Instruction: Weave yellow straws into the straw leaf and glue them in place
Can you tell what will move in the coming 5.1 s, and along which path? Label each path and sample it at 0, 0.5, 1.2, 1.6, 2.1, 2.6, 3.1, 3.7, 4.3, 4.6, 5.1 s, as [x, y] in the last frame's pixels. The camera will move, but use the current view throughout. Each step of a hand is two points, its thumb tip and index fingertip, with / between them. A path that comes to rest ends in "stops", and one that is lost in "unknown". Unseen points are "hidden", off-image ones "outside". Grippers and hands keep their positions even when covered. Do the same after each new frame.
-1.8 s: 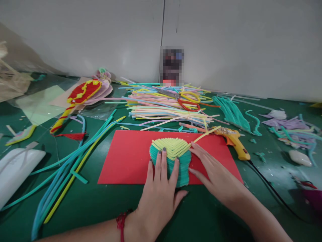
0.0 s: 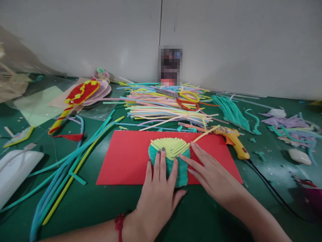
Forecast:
teal and yellow straw leaf: [169, 157] [169, 157] [169, 157] [169, 157] [169, 157] [169, 157] [169, 157] [170, 161] [172, 156] [176, 153] [184, 169]
long bent yellow straw: [192, 143] [192, 143] [192, 143] [192, 143] [192, 143] [192, 143] [192, 143] [193, 145] [192, 138] [196, 124] [198, 141]
left hand: [186, 187]/[177, 158] [186, 187]/[177, 159] [186, 186]/[177, 159] [187, 188]/[175, 160] [186, 187]/[174, 161] [186, 187]/[174, 157] [184, 184]/[173, 154] [155, 143]/[153, 145] [157, 140]/[153, 126] [159, 142]/[152, 134] [162, 146]/[166, 138]
right hand: [190, 168]/[180, 155] [195, 165]/[190, 145] [185, 171]/[179, 152] [184, 174]/[177, 154] [182, 177]/[173, 158] [200, 151]/[195, 147] [193, 157]/[195, 133] [186, 159]/[190, 156] [199, 151]/[192, 150] [195, 166]/[184, 159] [194, 180]/[183, 162]

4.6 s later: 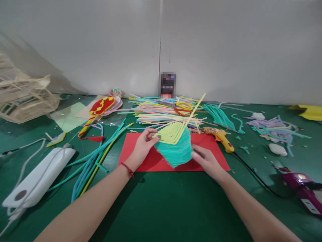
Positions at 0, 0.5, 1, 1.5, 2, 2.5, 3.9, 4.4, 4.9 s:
teal and yellow straw leaf: [174, 144] [180, 155] [182, 160] [179, 141] [182, 149] [181, 148] [172, 145] stops
long bent yellow straw: [187, 123] [189, 134] [181, 135] [167, 118] [160, 149] [158, 152] [150, 156] [148, 158] [148, 157]
left hand: [162, 137]/[157, 133] [164, 138]/[167, 135] [173, 154]/[179, 153] [166, 147]/[172, 139] [188, 182]/[189, 175] [183, 170]/[186, 166] [176, 160]/[181, 155] [173, 157]/[176, 153] [173, 157]/[176, 153]
right hand: [188, 152]/[182, 151] [188, 162]/[181, 154] [188, 165]/[180, 156] [187, 153]/[183, 141] [192, 142]/[194, 139] [192, 144]/[192, 137] [218, 133]/[218, 133] [218, 136]/[221, 139] [225, 135]/[225, 138]

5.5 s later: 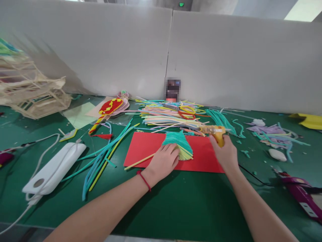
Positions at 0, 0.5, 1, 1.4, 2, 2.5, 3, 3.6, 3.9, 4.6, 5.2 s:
yellow hot glue gun: [217, 132] [204, 136] [205, 136] [203, 136] [203, 136] [203, 136] [203, 137] [203, 136] stops
long bent yellow straw: [154, 155] [155, 154] [156, 153] [155, 152] [140, 159] [139, 159] [141, 157] [142, 156] [141, 156] [152, 151] [153, 150]
left hand: [177, 156]/[179, 153] [183, 159]/[183, 155] [179, 160]/[183, 157] [178, 159]/[181, 156] [166, 145]/[166, 136] [165, 145]/[167, 136] [165, 144]/[171, 136] [160, 143]/[170, 136] [160, 144]/[169, 137] [178, 155]/[184, 154] [175, 151]/[180, 150]
right hand: [209, 136]/[215, 137] [196, 141]/[204, 141] stops

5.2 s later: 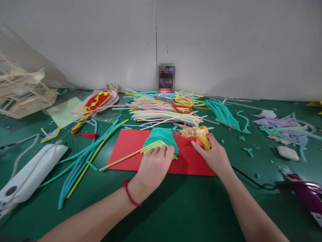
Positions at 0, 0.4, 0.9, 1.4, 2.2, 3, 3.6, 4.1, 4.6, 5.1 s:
yellow hot glue gun: [200, 134] [195, 136] [188, 136] [187, 136] [188, 136] [187, 136] [187, 137] [187, 137] [189, 137] [191, 138]
left hand: [164, 153]/[169, 151] [160, 150]/[162, 150] [155, 147]/[156, 153] stops
right hand: [193, 141]/[201, 137] [187, 146]/[199, 139] [185, 146]/[189, 138] [185, 146]/[189, 138] [186, 147]/[190, 139] [186, 147]/[188, 140] [186, 147]/[189, 139] [187, 146]/[188, 139] [188, 147]/[190, 140] [190, 150]/[193, 141]

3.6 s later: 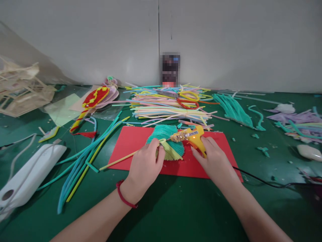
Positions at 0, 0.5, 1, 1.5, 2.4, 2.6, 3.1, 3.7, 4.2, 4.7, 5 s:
yellow hot glue gun: [194, 135] [194, 135] [196, 135] [199, 137] [201, 138] [201, 138] [205, 140] [207, 141] [210, 142] stops
right hand: [194, 146]/[196, 138] [194, 146]/[195, 137] [196, 147]/[197, 139] [197, 150]/[200, 139] [202, 149]/[202, 141] [200, 150]/[201, 142] [206, 151]/[205, 144] [210, 151]/[209, 148] [213, 153]/[211, 151] stops

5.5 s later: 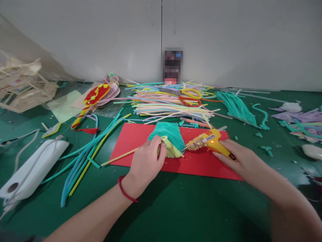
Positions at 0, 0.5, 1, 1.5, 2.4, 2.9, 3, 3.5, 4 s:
yellow hot glue gun: [212, 140] [233, 130] [229, 132] stops
long bent yellow straw: [137, 149] [138, 149] [134, 154] [131, 154] [132, 154] [131, 153] [131, 153] [132, 153] [135, 151]
left hand: [160, 144]/[162, 149] [165, 146]/[165, 148] [163, 144]/[164, 145] [162, 142]/[162, 139] [161, 142]/[162, 140] [161, 141]/[162, 141] [161, 141]/[162, 141] [162, 141]/[163, 140] [166, 142]/[168, 133]
right hand: [214, 151]/[211, 149] [219, 136]/[229, 142] [225, 134]/[228, 131] [185, 152]/[186, 153] [185, 152]/[186, 156] [185, 153]/[185, 157] stops

